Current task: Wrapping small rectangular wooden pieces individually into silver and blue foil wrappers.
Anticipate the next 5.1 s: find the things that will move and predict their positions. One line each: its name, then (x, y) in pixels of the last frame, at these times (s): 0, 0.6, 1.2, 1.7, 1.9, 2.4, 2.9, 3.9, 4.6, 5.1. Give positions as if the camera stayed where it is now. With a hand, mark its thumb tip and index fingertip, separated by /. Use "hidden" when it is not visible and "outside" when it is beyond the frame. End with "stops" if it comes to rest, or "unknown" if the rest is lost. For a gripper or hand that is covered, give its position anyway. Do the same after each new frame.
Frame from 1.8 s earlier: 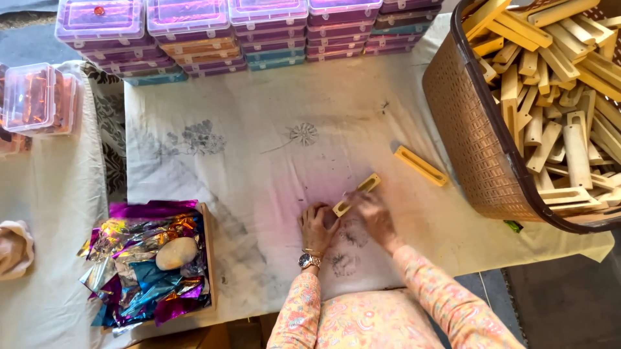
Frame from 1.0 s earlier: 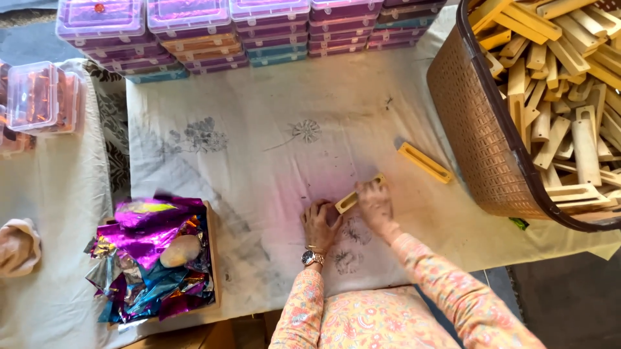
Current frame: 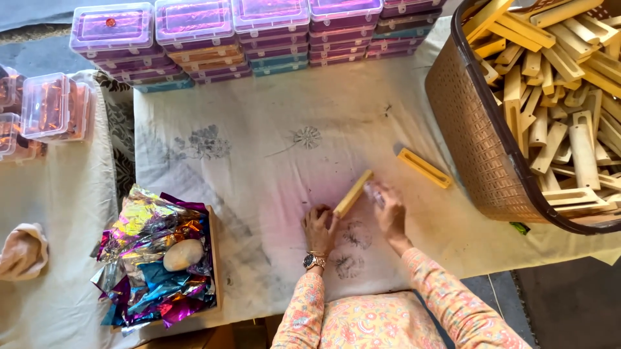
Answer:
small pink cloth: (374, 192) (347, 211) (367, 184) hidden hidden hidden hidden (366, 182) stops
right hand: (374, 196)/(373, 184) (354, 228)/(342, 213) (374, 196)/(362, 182) (368, 200)/(357, 187) (353, 216)/(339, 202) (357, 213)/(344, 199) (371, 195)/(359, 184) (371, 191)/(362, 179) stops

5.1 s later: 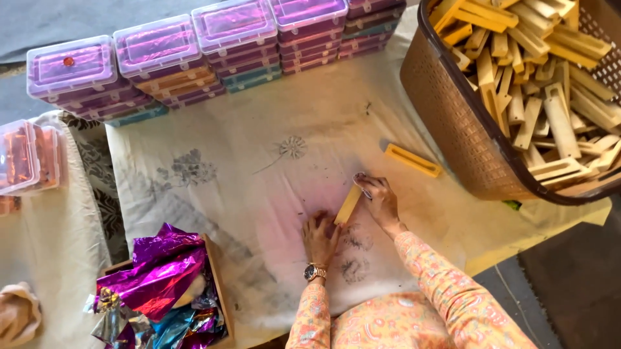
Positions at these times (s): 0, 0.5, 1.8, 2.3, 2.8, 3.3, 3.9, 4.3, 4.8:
slotted wooden piece: (349, 204) (351, 201) (350, 206) (350, 206) (352, 204) (359, 204) (364, 208) (359, 213) (359, 216)
small pink cloth: (362, 183) (352, 201) (355, 191) (359, 181) (361, 191) (344, 213) (342, 217) (366, 206) (376, 194)
left hand: (342, 226)/(332, 218) (343, 228)/(333, 219) (345, 231)/(332, 222) (346, 232)/(332, 221) (346, 232)/(332, 221) (349, 232)/(339, 222) (343, 237)/(335, 222) (340, 236)/(335, 220) (337, 237)/(334, 219)
right hand: (365, 192)/(357, 180) (361, 210)/(348, 202) (362, 200)/(353, 188) (369, 194)/(358, 181) (365, 207)/(352, 195) (352, 234)/(346, 213) (353, 230)/(342, 217) (371, 220)/(361, 205) (386, 203)/(375, 192)

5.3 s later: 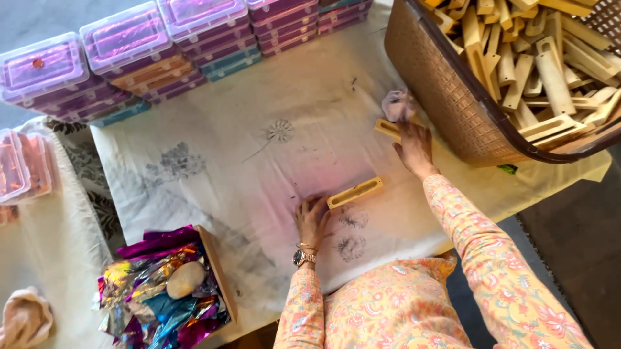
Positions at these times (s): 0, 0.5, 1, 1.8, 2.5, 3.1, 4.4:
slotted wooden piece: (354, 193) (340, 197) (341, 195) (339, 196) (342, 192) (340, 197) (360, 178)
slotted wooden piece: (396, 132) (355, 197) (341, 192) (337, 193) (339, 190) (338, 194) (359, 175)
silver and blue foil wrapper: (170, 309) (170, 309) (170, 309) (170, 309) (170, 309) (153, 300) (330, 219)
left hand: (330, 215)/(327, 197) (327, 207)/(321, 184) (328, 206)/(324, 190) (317, 208)/(315, 196) (178, 285)/(168, 282) (171, 304)/(160, 311) (321, 209)/(302, 194)
right hand: (393, 146)/(396, 123) (357, 193)/(347, 185) (358, 197)/(349, 181) (358, 194)/(350, 181) (356, 190)/(348, 177) (355, 198)/(343, 181) (336, 204)/(333, 187)

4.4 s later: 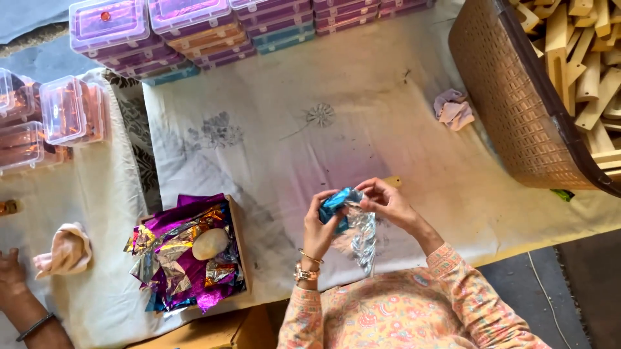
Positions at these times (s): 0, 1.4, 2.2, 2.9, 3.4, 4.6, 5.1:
slotted wooden piece: (390, 183) hidden hidden (367, 189) (409, 173) (356, 204) (371, 200)
slotted wooden piece: (390, 180) hidden hidden (367, 185) (409, 168) (356, 201) (369, 195)
silver and blue foil wrapper: (351, 219) (343, 198) (356, 180) (314, 174) (345, 176) (345, 165) (345, 165)
left hand: (344, 209)/(328, 190) (320, 190)/(321, 192) (330, 196)/(299, 179) (318, 208)/(324, 190) (358, 219)/(363, 196) (345, 212)/(329, 188) (351, 216)/(342, 200)
right hand: (361, 205)/(360, 188) (374, 191)/(381, 170) (376, 184)/(379, 155) (368, 198)/(370, 175) (417, 185)/(422, 171) (372, 208)/(366, 191) (385, 202)/(379, 180)

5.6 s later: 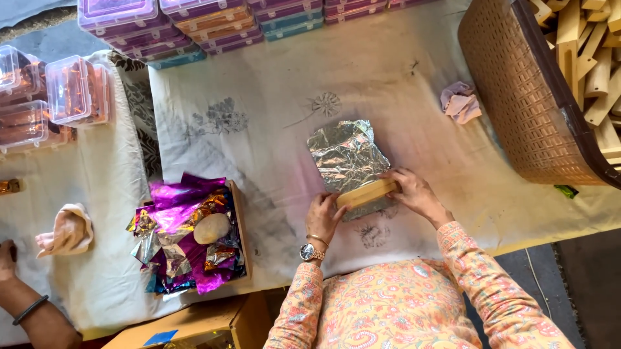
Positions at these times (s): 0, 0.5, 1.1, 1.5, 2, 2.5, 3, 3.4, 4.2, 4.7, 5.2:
silver and blue foil wrapper: (347, 160) (347, 160) (348, 160) (347, 157) (348, 157) (353, 171) (352, 172) (351, 169) stops
left hand: (347, 205)/(337, 194) (349, 210)/(333, 181) (357, 211)/(358, 205) (368, 217)/(357, 197) (345, 201)/(346, 193) (343, 197)/(336, 178) (341, 197)/(337, 180) (359, 206)/(353, 191) (358, 204)/(352, 189) (358, 200)/(351, 187) (354, 202)/(350, 181)
right hand: (389, 197)/(380, 176) (389, 197)/(382, 176) (388, 196)/(382, 175) (386, 198)/(380, 175) (385, 194)/(378, 177) (382, 192)/(380, 183) (384, 184)/(385, 181) (384, 184)/(385, 182) (378, 202)/(374, 185) (374, 206)/(364, 188) (374, 199)/(363, 181)

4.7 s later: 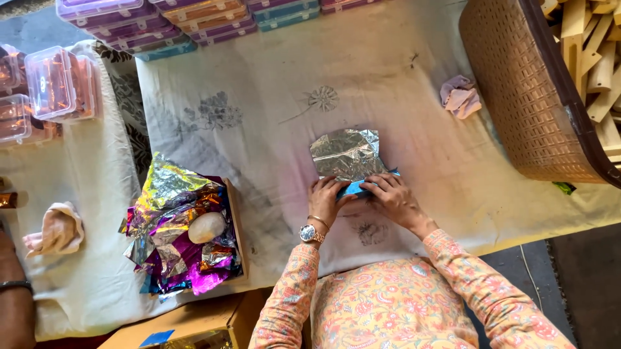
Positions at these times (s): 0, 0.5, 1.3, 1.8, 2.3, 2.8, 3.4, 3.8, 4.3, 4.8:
silver and blue foil wrapper: (348, 162) (347, 161) (348, 165) (354, 175) (351, 172) (352, 171) (354, 173) (358, 180) (361, 188) (358, 189)
left hand: (355, 196)/(348, 183) (351, 198)/(347, 177) (348, 198)/(333, 171) (334, 170)/(306, 154) (330, 174)/(325, 170) (340, 186)/(328, 175) (339, 186)/(329, 175) (341, 185)/(334, 175) (329, 193)/(338, 188) (330, 199)/(340, 190)
right hand: (371, 202)/(362, 185) (371, 196)/(361, 177) (372, 195)/(363, 174) (373, 196)/(368, 176) (373, 195)/(368, 176) (367, 192)/(372, 164) (384, 167)/(384, 163) (391, 174)/(385, 167) (390, 187)/(378, 172) (391, 183)/(378, 171)

